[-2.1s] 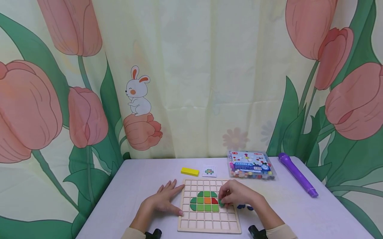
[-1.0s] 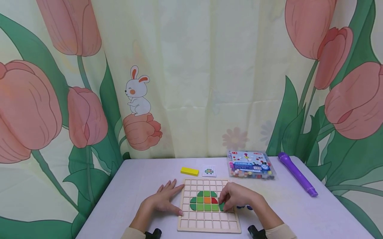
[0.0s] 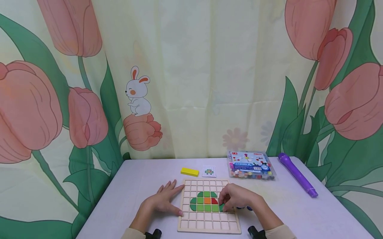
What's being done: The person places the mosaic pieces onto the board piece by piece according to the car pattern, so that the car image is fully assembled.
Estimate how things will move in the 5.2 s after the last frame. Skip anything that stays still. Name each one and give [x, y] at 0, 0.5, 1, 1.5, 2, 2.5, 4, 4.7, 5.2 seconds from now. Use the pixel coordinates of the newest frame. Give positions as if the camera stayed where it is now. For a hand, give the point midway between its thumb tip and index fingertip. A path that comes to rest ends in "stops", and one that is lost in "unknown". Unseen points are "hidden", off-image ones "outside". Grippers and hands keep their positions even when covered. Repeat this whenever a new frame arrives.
blue semicircle piece: hidden hidden hidden [247, 195] [247, 195] [246, 194] [241, 188] [224, 188] [211, 195]
right hand: [223, 209] [224, 208] [228, 194] [239, 191] [247, 196] [248, 197] [243, 192] [225, 190] [214, 194]

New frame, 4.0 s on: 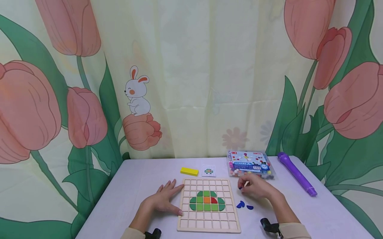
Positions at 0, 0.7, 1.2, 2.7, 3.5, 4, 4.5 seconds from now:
blue semicircle piece: [241, 188] [223, 188] [211, 195] [199, 215] stops
right hand: [242, 191] [225, 189] [213, 194] [201, 215] [200, 216] [201, 210] [212, 194]

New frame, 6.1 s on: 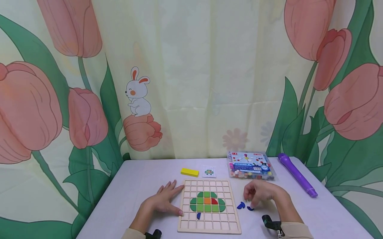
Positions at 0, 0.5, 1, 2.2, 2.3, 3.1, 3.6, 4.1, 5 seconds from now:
blue semicircle piece: [250, 208] [249, 207] [248, 204] [237, 189] [235, 189] [215, 193] [209, 200] [204, 211] [202, 217]
right hand: [252, 205] [251, 207] [250, 205] [238, 192] [235, 191] [218, 193] [212, 199] [206, 210] [202, 216]

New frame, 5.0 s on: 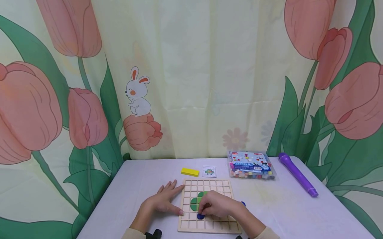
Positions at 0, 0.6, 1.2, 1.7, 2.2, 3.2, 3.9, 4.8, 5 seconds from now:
right hand: [202, 216] [202, 217] [202, 218] [204, 215] [214, 198] [236, 199] [242, 207] [240, 205] [240, 205]

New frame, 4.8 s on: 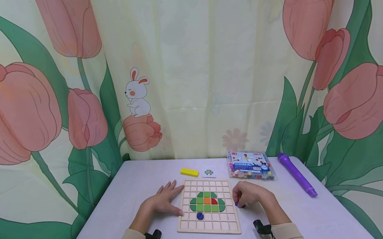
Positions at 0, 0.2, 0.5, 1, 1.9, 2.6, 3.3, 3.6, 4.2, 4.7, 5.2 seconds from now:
blue semicircle piece: [237, 204] [237, 203] [236, 199] [228, 190] [218, 198] [215, 212] [216, 216] stops
right hand: [240, 206] [239, 205] [238, 202] [230, 192] [220, 198] [216, 211] [216, 215] [216, 216] [217, 217] [216, 216] [218, 207]

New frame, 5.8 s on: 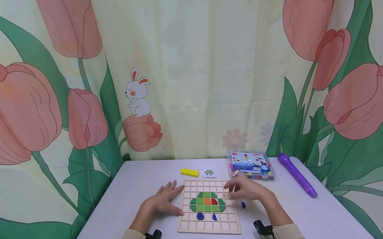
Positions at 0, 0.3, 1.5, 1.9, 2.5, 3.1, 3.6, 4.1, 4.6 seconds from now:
blue semicircle piece: [244, 205] [244, 205] [243, 204] [240, 200] [229, 194] [220, 202] [219, 209] [218, 215] [218, 217]
right hand: [228, 195] [237, 196] [245, 205] [241, 200] [229, 196] [221, 201] [217, 206] [217, 213] [217, 215]

